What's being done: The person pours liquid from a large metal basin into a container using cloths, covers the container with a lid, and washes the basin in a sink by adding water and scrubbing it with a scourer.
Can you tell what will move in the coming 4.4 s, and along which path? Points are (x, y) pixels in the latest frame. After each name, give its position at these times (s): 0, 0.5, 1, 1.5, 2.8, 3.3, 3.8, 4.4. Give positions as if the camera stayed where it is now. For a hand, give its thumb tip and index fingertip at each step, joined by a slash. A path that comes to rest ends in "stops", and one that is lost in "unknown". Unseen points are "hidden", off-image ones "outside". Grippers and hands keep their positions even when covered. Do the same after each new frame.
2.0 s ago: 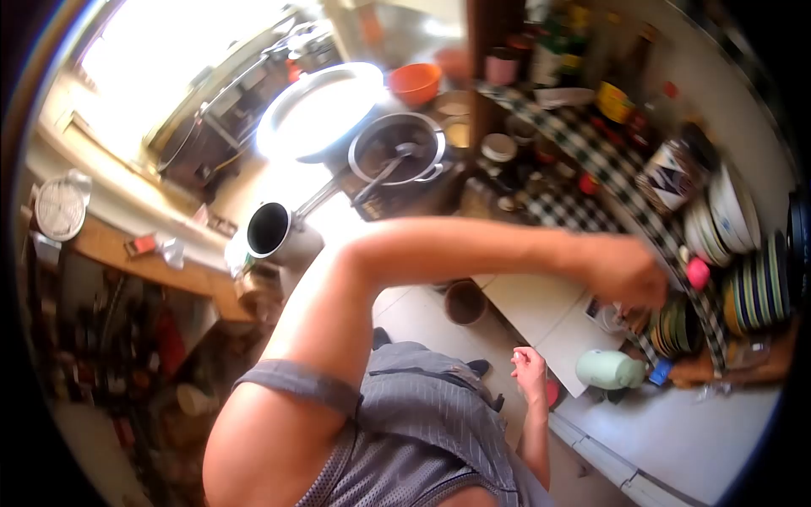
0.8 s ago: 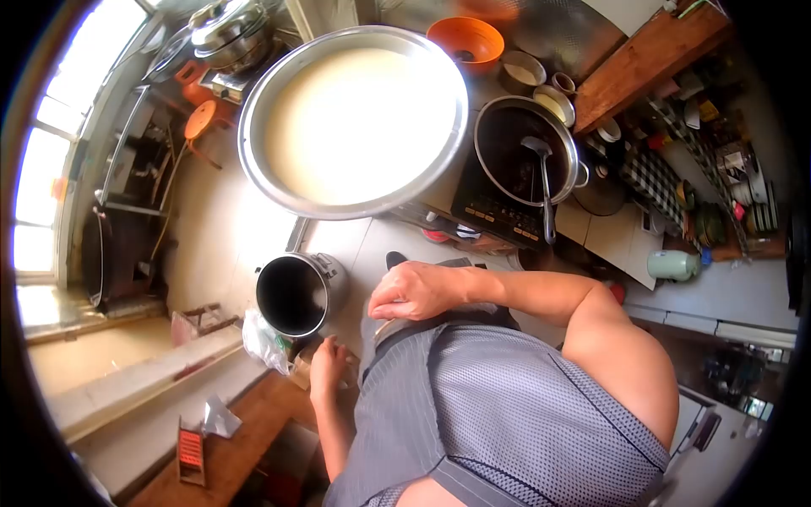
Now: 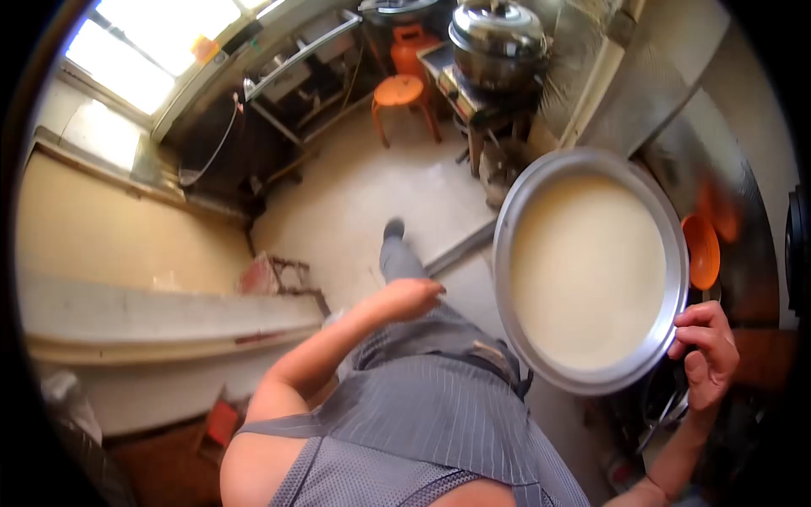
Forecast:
white cloth: hidden outside outside outside (289, 27) (286, 61) (285, 73) (257, 158)
grey-brown rag: hidden outside outside outside (307, 7) (346, 34) (371, 100) (445, 105)
left hand: (435, 304)/(441, 292) (307, 152)/(312, 147) (302, 94)/(305, 94) (292, 10)/(294, 10) outside/(307, 3) (356, 16)/(353, 18) (379, 87)/(388, 102) (460, 83)/(465, 102)
right hand: (692, 355)/(681, 332) (310, 69)/(305, 65) outside outside (318, 49)/(319, 52) (321, 105)/(321, 103) (294, 118)/(312, 132) (291, 205)/(311, 207)

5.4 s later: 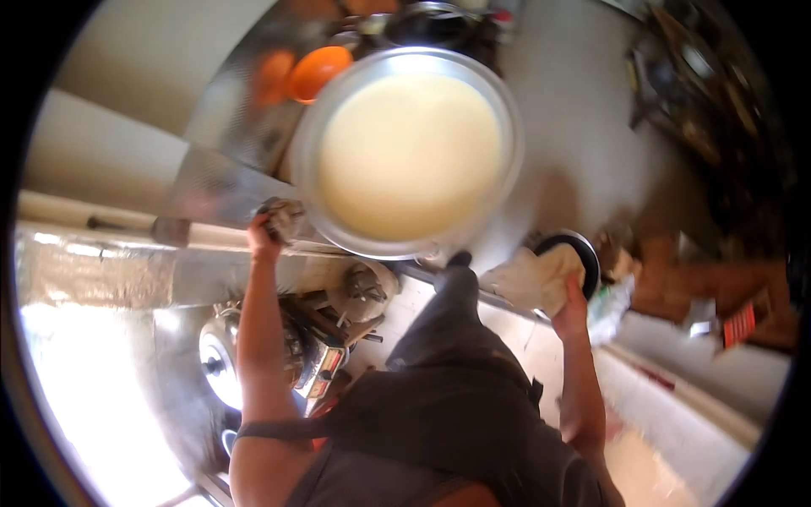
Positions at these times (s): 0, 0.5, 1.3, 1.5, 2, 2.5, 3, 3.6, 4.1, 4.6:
large metal basin: (407, 152) (407, 152) (410, 147) (410, 147) (408, 145) (411, 147) (412, 149) (470, 189) (554, 296) (558, 352)
white cloth: (535, 279) (538, 190) (528, 165) (523, 176) (525, 159) (523, 164) (522, 168) (578, 247) (625, 375) (597, 433)
grey-brown rag: (284, 219) (273, 164) (295, 140) (294, 144) (291, 147) (292, 150) (297, 155) (344, 168) (454, 233) (498, 294)
left hand: (265, 213)/(272, 205) (263, 159)/(271, 151) (296, 126)/(307, 131) (303, 123)/(312, 131) (297, 125)/(308, 132) (302, 136)/(306, 140) (306, 132)/(312, 135) (351, 143)/(355, 145) (466, 205)/(469, 207) (503, 267)/(505, 266)
right hand: (574, 274)/(554, 264) (546, 175)/(532, 175) (541, 144)/(522, 146) (527, 143)/(520, 148) (532, 131)/(523, 138) (517, 133)/(513, 136) (521, 128)/(518, 138) (587, 202)/(581, 213) (653, 342)/(643, 347) (624, 409)/(615, 410)

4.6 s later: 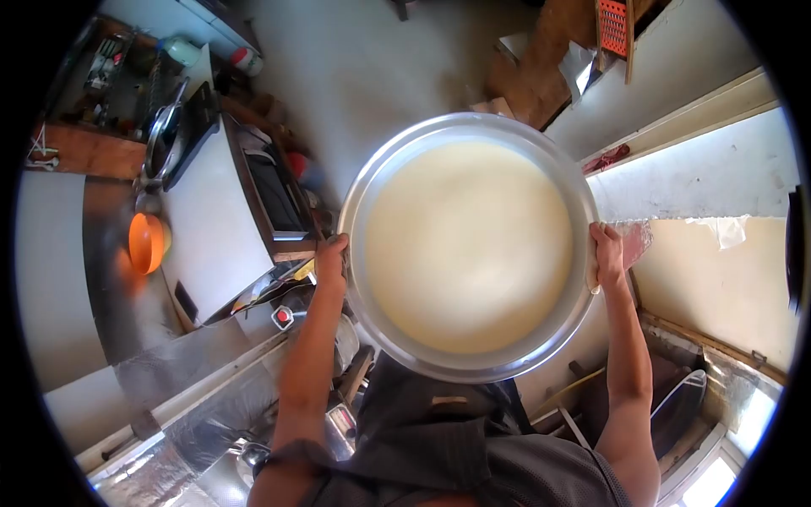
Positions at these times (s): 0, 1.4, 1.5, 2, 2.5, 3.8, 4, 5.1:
large metal basin: (468, 247) (443, 265) (443, 266) (444, 267) (445, 269) (451, 285) (451, 286) (455, 293)
white cloth: (593, 273) (530, 307) (530, 308) (532, 309) (535, 310) (551, 319) (553, 319) (569, 315)
left hand: (342, 236)/(345, 234) (354, 249)/(355, 246) (355, 249)/(352, 244) (357, 248)/(353, 242) (356, 256)/(355, 246) (352, 268)/(354, 264) (353, 270)/(354, 266) (353, 281)/(354, 274)
right hand: (594, 224)/(588, 234) (536, 270)/(533, 281) (537, 271)/(534, 282) (540, 271)/(536, 283) (541, 272)/(538, 284) (554, 276)/(552, 290) (556, 276)/(554, 290) (568, 270)/(566, 285)

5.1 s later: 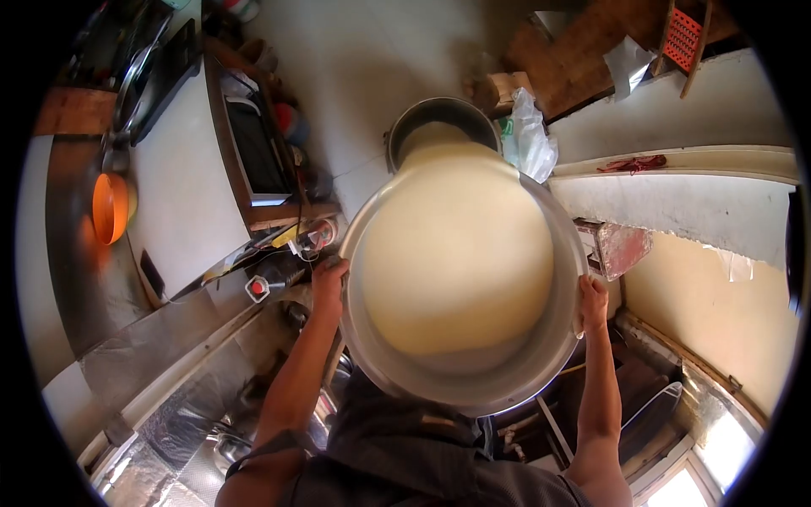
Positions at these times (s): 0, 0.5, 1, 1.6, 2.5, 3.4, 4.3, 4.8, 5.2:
large metal basin: (464, 286) (467, 288) (472, 292) (484, 297) (491, 297) (516, 293) (532, 288) (533, 280) (534, 265)
white cloth: (579, 322) (587, 320) (596, 317) (615, 310) (626, 300) (647, 286) (662, 265) (664, 246) (660, 215)
grey-brown rag: hidden hidden hidden (349, 285) (360, 291) (375, 289) (391, 290) (392, 282) (393, 272)
left hand: (345, 262)/(346, 254) (346, 265)/(345, 258) (352, 271)/(350, 266) (360, 282)/(362, 278) (366, 297)/(366, 291) (386, 298)/(386, 292) (400, 296)/(402, 288) (403, 290)/(406, 281) (403, 278)/(405, 274)
right hand: (585, 274)/(579, 290) (590, 272)/(584, 283) (598, 269)/(591, 280) (615, 261)/(609, 272) (621, 252)/(616, 263) (638, 238)/(635, 248) (646, 220)/(643, 233) (644, 206)/(646, 218) (636, 182)/(639, 194)

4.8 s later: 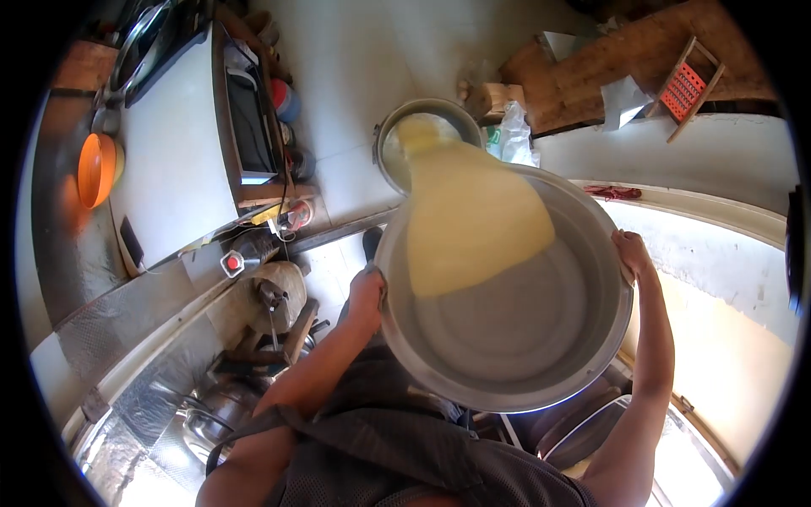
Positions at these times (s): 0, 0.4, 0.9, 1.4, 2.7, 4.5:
large metal basin: (503, 285) (506, 273) (504, 232) (481, 181) (461, 162) (503, 202)
white cloth: (627, 270) (628, 241) (611, 164) (536, 53) (487, 15) (633, 138)
grey-brown rag: (374, 273) (373, 262) (383, 255) (397, 266) (406, 273) (388, 255)
left hand: (384, 282)/(387, 273) (382, 269)/(384, 266) (390, 246)/(395, 247) (399, 241)/(405, 242) (405, 245)/(412, 245) (393, 225)/(399, 226)
right hand: (614, 231)/(614, 243) (610, 209)/(611, 220) (584, 147)/(597, 153) (510, 45)/(512, 49) (451, 15)/(457, 21) (608, 113)/(606, 124)

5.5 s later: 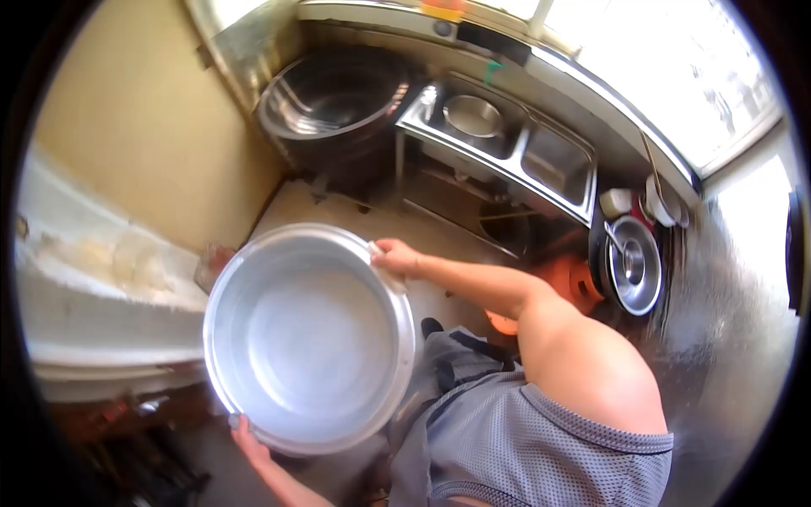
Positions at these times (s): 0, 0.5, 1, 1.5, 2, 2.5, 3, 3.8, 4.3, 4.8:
large metal basin: (309, 338) (468, 190) (538, 176) (547, 162) (552, 163) (552, 163) (552, 163) (552, 163) hidden hidden
white cloth: (388, 270) (576, 190) (607, 249) (595, 242) (588, 182) (663, 337) (627, 470) (349, 351) (329, 464) (309, 456)
grey-brown rag: (236, 421) (346, 189) (461, 112) (464, 129) (528, 142) (642, 346) (621, 451) hidden hidden hidden
left hand: (242, 416)/(238, 408) (358, 187)/(357, 181) (468, 112)/(470, 113) (473, 115)/(475, 117) (528, 129)/(536, 133) (661, 311)/(648, 330) (579, 320)/(574, 322) (343, 368)/(337, 343) (326, 470)/(324, 466) (311, 455)/(304, 460)
right hand: (372, 260)/(370, 254) (572, 174)/(567, 172) (616, 231)/(612, 231) (612, 227)/(610, 234) (596, 176)/(598, 177) (650, 353)/(666, 344) (639, 460)/(644, 460) (379, 398)/(349, 385) (329, 430)/(320, 430) (318, 390)/(316, 390)

